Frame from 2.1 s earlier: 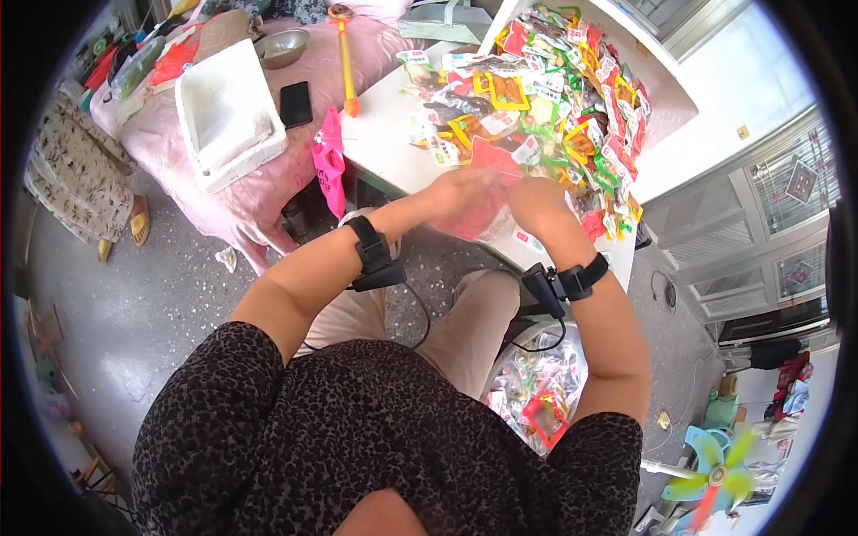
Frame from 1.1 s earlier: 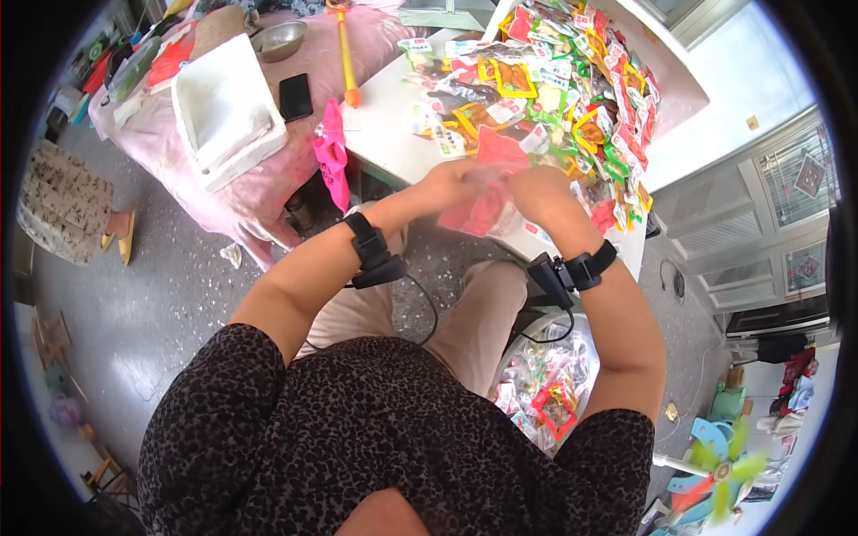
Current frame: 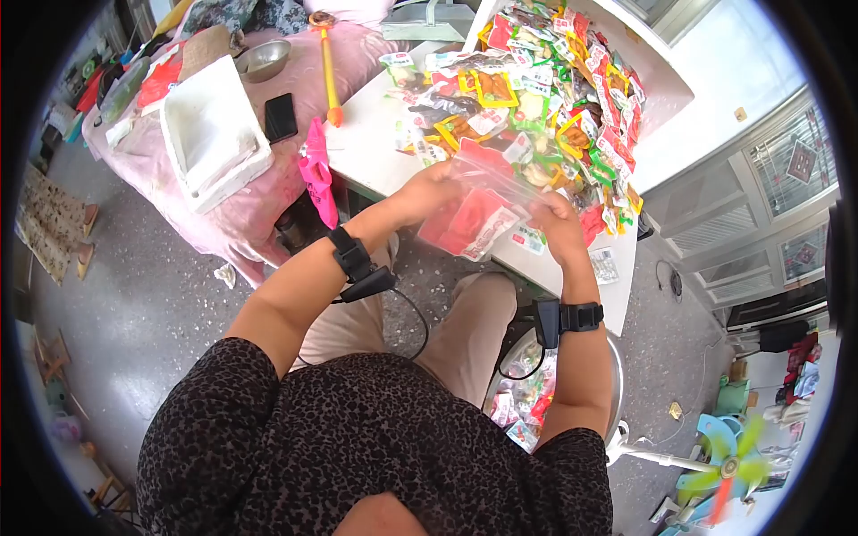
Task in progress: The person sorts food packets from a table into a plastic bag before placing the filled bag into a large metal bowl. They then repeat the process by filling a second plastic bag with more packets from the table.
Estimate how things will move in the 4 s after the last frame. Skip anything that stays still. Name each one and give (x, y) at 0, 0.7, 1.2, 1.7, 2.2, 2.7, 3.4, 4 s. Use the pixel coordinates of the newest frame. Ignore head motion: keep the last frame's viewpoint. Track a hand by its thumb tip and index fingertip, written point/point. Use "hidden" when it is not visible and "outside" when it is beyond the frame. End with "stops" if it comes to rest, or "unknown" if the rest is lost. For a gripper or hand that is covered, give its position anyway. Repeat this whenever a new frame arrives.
clear plastic bag filled with red packets: (479, 208) (495, 216) (469, 283) (564, 358) (550, 426) (547, 446) (561, 438) hidden
left hand: (468, 187)/(472, 186) (475, 173)/(483, 183) (488, 251)/(482, 261) (422, 235)/(425, 238) (386, 235)/(385, 236) (397, 236)/(395, 237) (403, 235)/(402, 236) (380, 221)/(381, 220)
right hand: (532, 205)/(527, 199) (558, 217)/(552, 218) (511, 290)/(513, 282) (600, 375)/(597, 376) (549, 432)/(551, 431) (549, 449)/(549, 447) (578, 453)/(575, 453) (565, 321)/(565, 319)

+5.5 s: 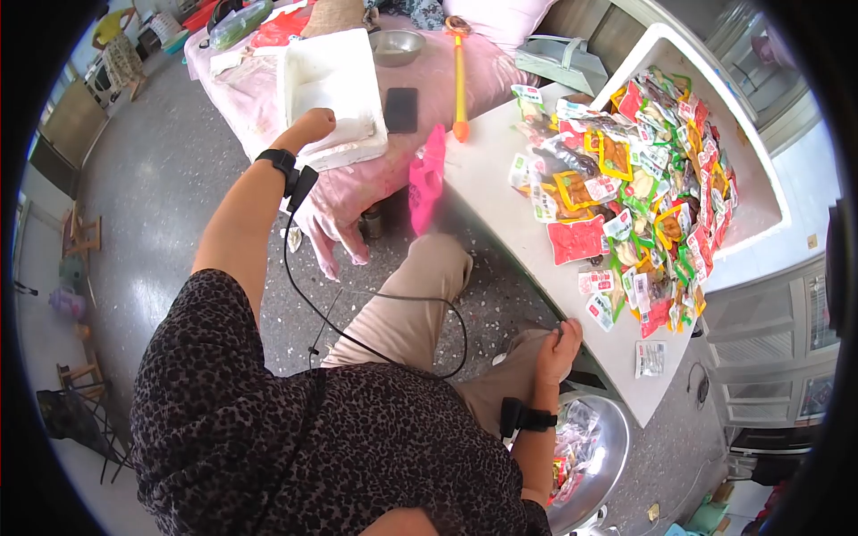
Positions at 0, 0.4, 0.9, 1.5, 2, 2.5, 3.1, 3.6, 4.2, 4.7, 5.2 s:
clear plastic zip bag: (343, 123) (343, 121) (337, 124) (464, 270) (472, 276) (474, 281) (467, 281) (479, 265) (488, 269) (507, 212) (542, 235)
left hand: (332, 126)/(331, 124) (327, 116)/(325, 112) (336, 97)/(331, 100) (510, 249)/(505, 256) (517, 281)/(521, 279) (515, 298)/(520, 284) (508, 294)/(517, 280) (504, 295)/(515, 274) (493, 273)/(513, 257) (493, 250)/(502, 240) (513, 238)/(519, 224)
right hand: (558, 333)/(564, 324) (558, 332)/(563, 325) (558, 333)/(563, 326) (505, 279)/(510, 266) (519, 291)/(517, 278) (527, 290)/(521, 288) (521, 292)/(515, 290) (514, 288)/(509, 288) (532, 287)/(528, 288) (538, 261)/(533, 257) (574, 261)/(581, 263)

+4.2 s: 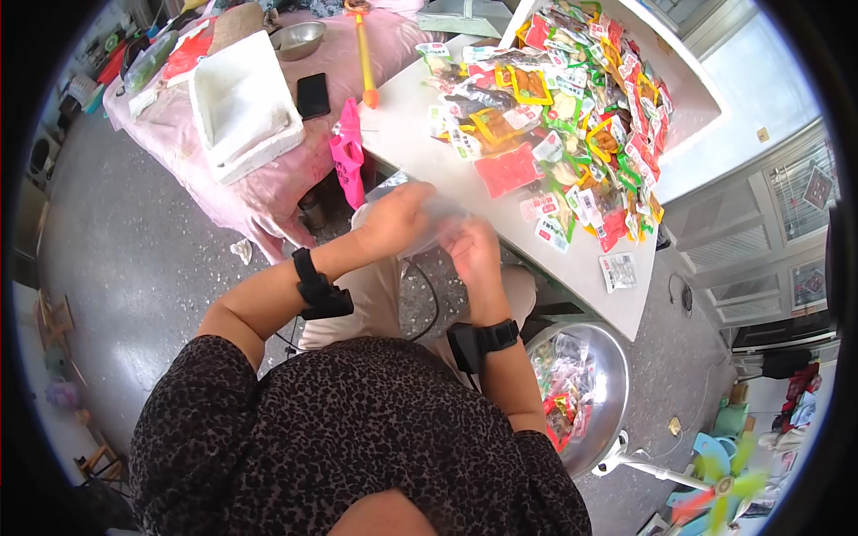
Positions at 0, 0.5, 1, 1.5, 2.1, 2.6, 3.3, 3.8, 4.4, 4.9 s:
clear plastic zip bag: (418, 214) (423, 156) (468, 172) (454, 157) (475, 165) (493, 180) (478, 182) (452, 190) (447, 178) (416, 190)
red food packet: (508, 170) (508, 170) (508, 170) (507, 171) (516, 231) (507, 230) (479, 197) (460, 202) (467, 190) (431, 199)
left hand: (422, 215)/(437, 195) (415, 192)/(422, 181) (440, 181)/(442, 167) (451, 188)/(455, 173) (484, 204)/(481, 199) (491, 229)/(501, 217) (498, 234)/(500, 225) (475, 247)/(486, 234) (463, 238)/(478, 223) (463, 233)/(472, 219)
right hand: (467, 221)/(463, 222) (467, 196)/(462, 193) (509, 191)/(518, 192) (501, 179)/(505, 175) (540, 234)/(538, 229) (524, 223)/(520, 218) (512, 213)/(511, 210) (493, 234)/(490, 230) (486, 218)/(485, 214) (480, 220)/(480, 218)

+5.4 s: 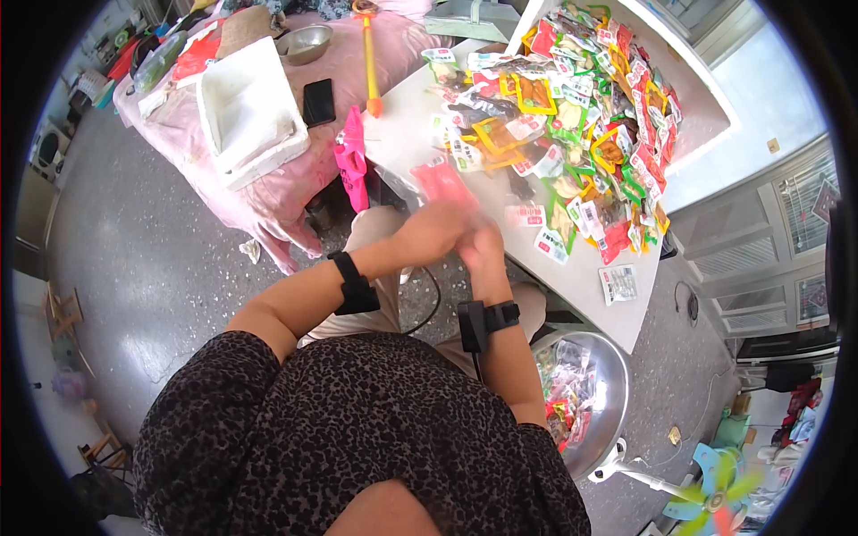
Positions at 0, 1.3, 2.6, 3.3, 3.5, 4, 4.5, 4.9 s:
red food packet: (444, 186) (428, 173) (428, 173) (427, 176) (425, 176) stops
red food packet: (614, 241) (621, 231) (547, 251) (514, 237) (506, 231) (503, 238) (471, 221) (435, 195)
left hand: (455, 237)/(463, 229) (456, 210)/(457, 208) (459, 215)/(460, 212) (466, 217)/(470, 206) (464, 214)/(469, 203) (463, 218)/(464, 209) (473, 223)/(481, 211) (468, 224)/(472, 215)
right hand: (470, 214)/(469, 205) (601, 244)/(608, 242) (559, 250)/(586, 238) (545, 241)/(540, 234) (535, 237)/(531, 230) (534, 242)/(530, 236) (483, 210)/(472, 204) (463, 214)/(456, 214)

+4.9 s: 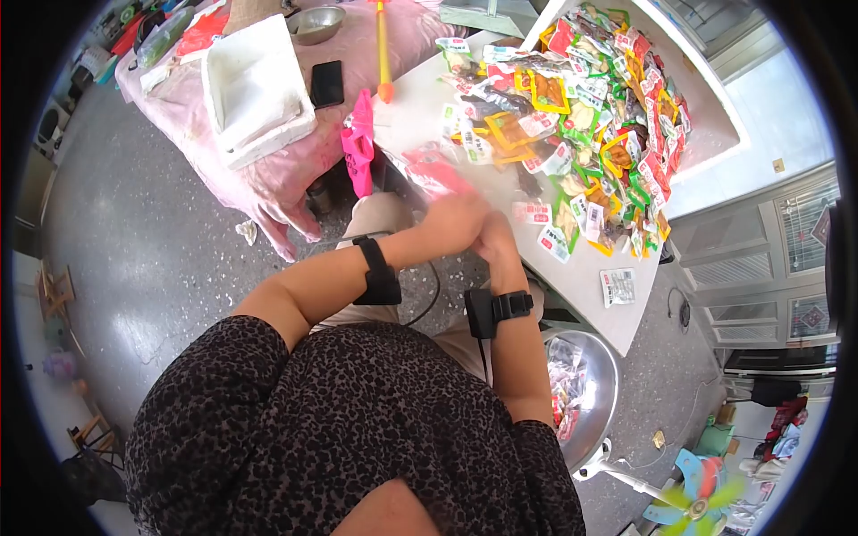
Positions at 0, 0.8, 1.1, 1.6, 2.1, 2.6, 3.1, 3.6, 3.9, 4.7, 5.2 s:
clear plastic zip bag: (434, 178) (436, 172) (437, 172) (433, 169) (435, 168) (427, 181) (421, 169) (470, 71) (452, 142) stops
red food packet: (432, 169) (434, 163) (434, 163) (431, 164) (431, 162) (423, 174) (403, 165) (464, 87) (442, 138) stops
red food packet: (446, 186) (429, 170) (428, 171) (425, 170) (425, 169) (417, 181) (425, 165) (432, 150) stops
small pink and brown snack packet: hidden hidden hidden hidden hidden (621, 222) (625, 262) stops
left hand: (478, 218)/(481, 210) (467, 212)/(468, 207) (467, 213)/(469, 206) (467, 215)/(466, 207) (466, 211)/(464, 206) (466, 201)/(463, 198) (451, 159)/(451, 164) (457, 47)/(457, 53) (466, 187)/(464, 182) (466, 201)/(470, 190) (467, 201)/(469, 193)
right hand: (471, 207)/(464, 206) (523, 191)/(524, 186) (489, 173)/(492, 166) (491, 162)/(496, 142) (501, 154)/(503, 152) (608, 234)/(609, 234) (624, 291)/(626, 289) (604, 270)/(609, 262) (583, 253)/(588, 244) (524, 131)/(525, 127) (555, 147)/(555, 145)

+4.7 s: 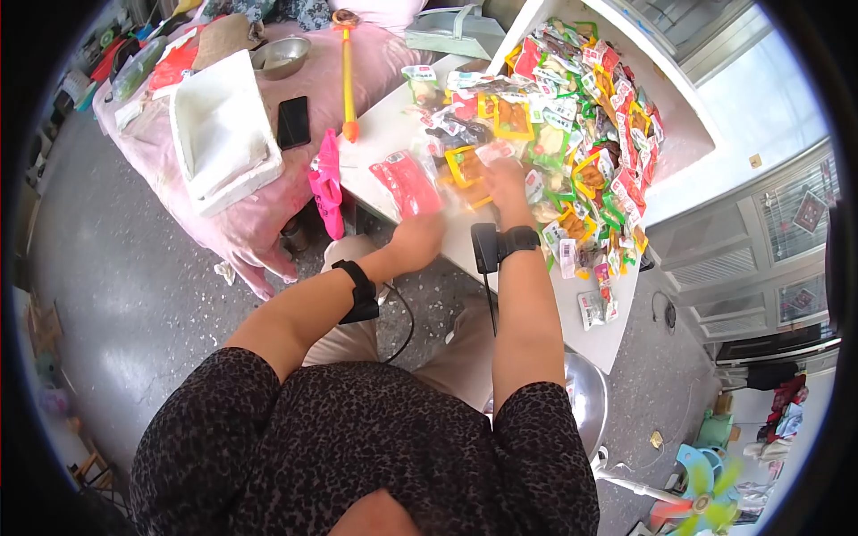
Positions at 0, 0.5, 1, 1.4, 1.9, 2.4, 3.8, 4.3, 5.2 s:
clear plastic zip bag: (416, 185) (414, 183) (411, 186) (415, 186) (418, 188) (424, 187) (413, 193) (415, 198) (416, 206)
red food packet: (408, 184) (405, 182) (405, 185) (406, 186) (409, 184) (412, 183) (404, 190) (406, 194) (405, 201)
red food packet: (404, 188) (401, 186) (401, 189) (402, 190) (403, 187) (406, 186) (400, 194) (402, 198) (401, 205)
red food packet: hidden hidden hidden hidden hidden (629, 229) (542, 265) (509, 254) (476, 260)
left hand: (436, 241)/(439, 230) (436, 241)/(438, 233) (435, 244)/(439, 235) (432, 244)/(434, 237) (434, 242)/(436, 236) (436, 243)/(437, 236) (427, 244)/(424, 240) (434, 239)/(432, 234) (436, 257)/(444, 249)
right hand: (491, 163)/(493, 157) (523, 179)/(523, 176) (477, 199)/(475, 195) (494, 218)/(493, 212) (589, 220)/(589, 217) (628, 234)/(637, 233) (563, 273)/(566, 261) (544, 257)/(542, 267) (504, 268)/(500, 269)

